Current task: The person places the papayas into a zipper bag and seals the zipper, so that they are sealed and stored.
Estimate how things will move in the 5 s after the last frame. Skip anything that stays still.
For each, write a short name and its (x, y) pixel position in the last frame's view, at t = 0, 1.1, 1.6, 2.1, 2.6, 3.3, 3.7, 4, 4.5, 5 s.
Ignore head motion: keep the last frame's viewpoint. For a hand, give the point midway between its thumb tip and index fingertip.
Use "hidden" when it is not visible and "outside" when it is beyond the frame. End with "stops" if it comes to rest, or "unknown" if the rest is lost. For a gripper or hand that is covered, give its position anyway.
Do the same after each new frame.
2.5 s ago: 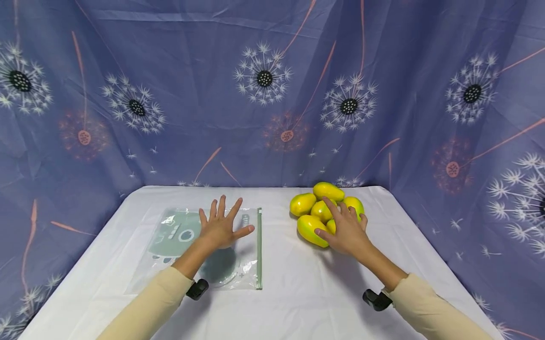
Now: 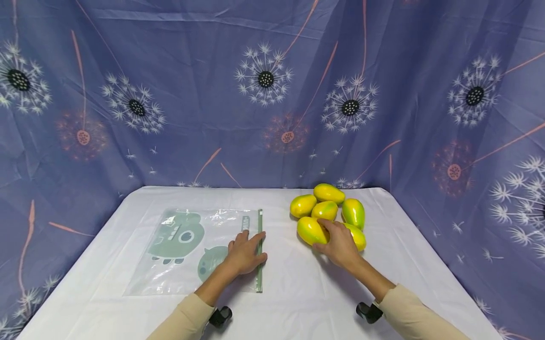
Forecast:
clear zipper bag with green print: (199, 251) (199, 251) (198, 250) (199, 249) (203, 246) (206, 245) stops
yellow-green papaya: (313, 232) (312, 233) (310, 230) (305, 225) (295, 223) (276, 220) (278, 223) (277, 229) (274, 233) (270, 236)
left hand: (265, 247) (261, 246) (255, 245) (255, 243) (254, 235) (255, 233) stops
right hand: (317, 234) (317, 237) (315, 233) (310, 228) (300, 225) (281, 223) (282, 225) (281, 230) (277, 234) (277, 236)

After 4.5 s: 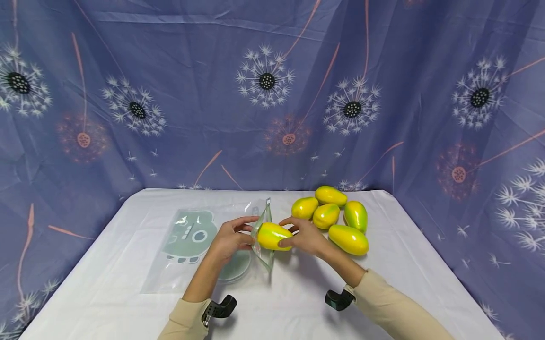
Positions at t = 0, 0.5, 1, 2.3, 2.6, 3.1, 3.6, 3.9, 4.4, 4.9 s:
yellow-green papaya: (275, 237) (271, 240) (264, 238) (252, 233) stops
right hand: (278, 237) (278, 239) (273, 236) (263, 233) (263, 234) (268, 229) (302, 221) (329, 219) (351, 225) (356, 237)

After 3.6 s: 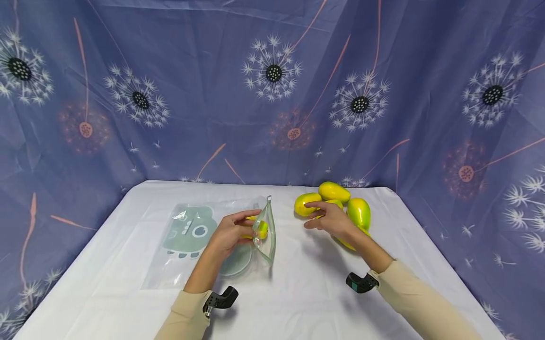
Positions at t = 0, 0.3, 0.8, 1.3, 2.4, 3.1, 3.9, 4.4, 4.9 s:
yellow-green papaya: (350, 239) (350, 239) (350, 239) (350, 236) (351, 236) (329, 236) (295, 233) (288, 237) (281, 236)
right hand: (306, 217) (333, 215) (355, 222) (359, 233) (358, 237) (335, 237) (301, 233) (293, 238) (287, 237)

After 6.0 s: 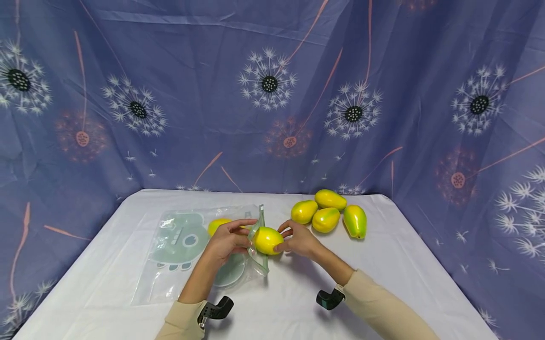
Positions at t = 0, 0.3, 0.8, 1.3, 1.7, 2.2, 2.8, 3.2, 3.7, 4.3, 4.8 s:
yellow-green papaya: (266, 241) (264, 241) (259, 241) (256, 239) (252, 238) (249, 238) stops
right hand: (276, 243) (272, 242) (269, 242) (267, 240) (264, 241) (260, 244) (276, 235) (309, 219) (344, 211) (360, 213) (363, 213)

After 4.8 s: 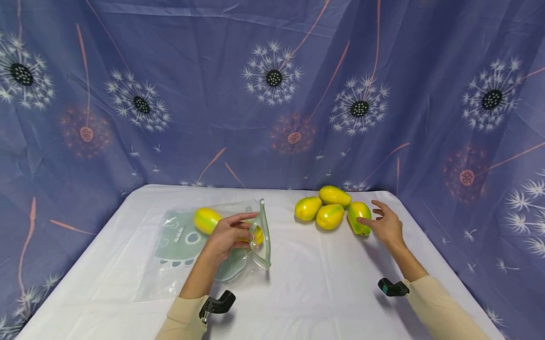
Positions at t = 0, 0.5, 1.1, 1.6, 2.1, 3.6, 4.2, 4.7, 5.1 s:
yellow-green papaya: (359, 218) (359, 218) (361, 219) (361, 219) (361, 216) (318, 209) (296, 225) (286, 239) (282, 245)
right hand: (368, 210) (366, 213) (367, 216) (368, 217) (368, 214) (320, 204) (299, 223) (289, 235) (285, 241)

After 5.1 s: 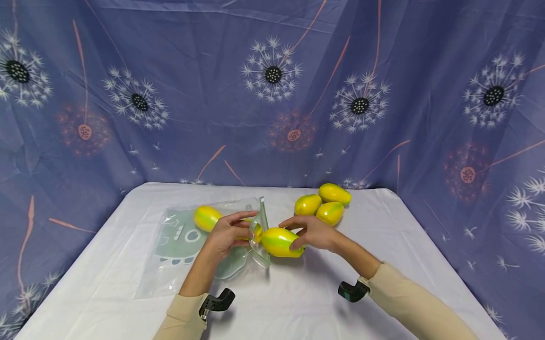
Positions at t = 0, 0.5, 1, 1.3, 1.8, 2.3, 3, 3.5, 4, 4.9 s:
yellow-green papaya: (282, 243) (277, 245) (274, 246) (272, 247) (272, 246) (268, 246) (257, 246) (257, 246) (250, 248) (245, 251)
right hand: (285, 239) (279, 242) (274, 244) (274, 244) (275, 245) (276, 248) (266, 245) (272, 247) (262, 248) (274, 234)

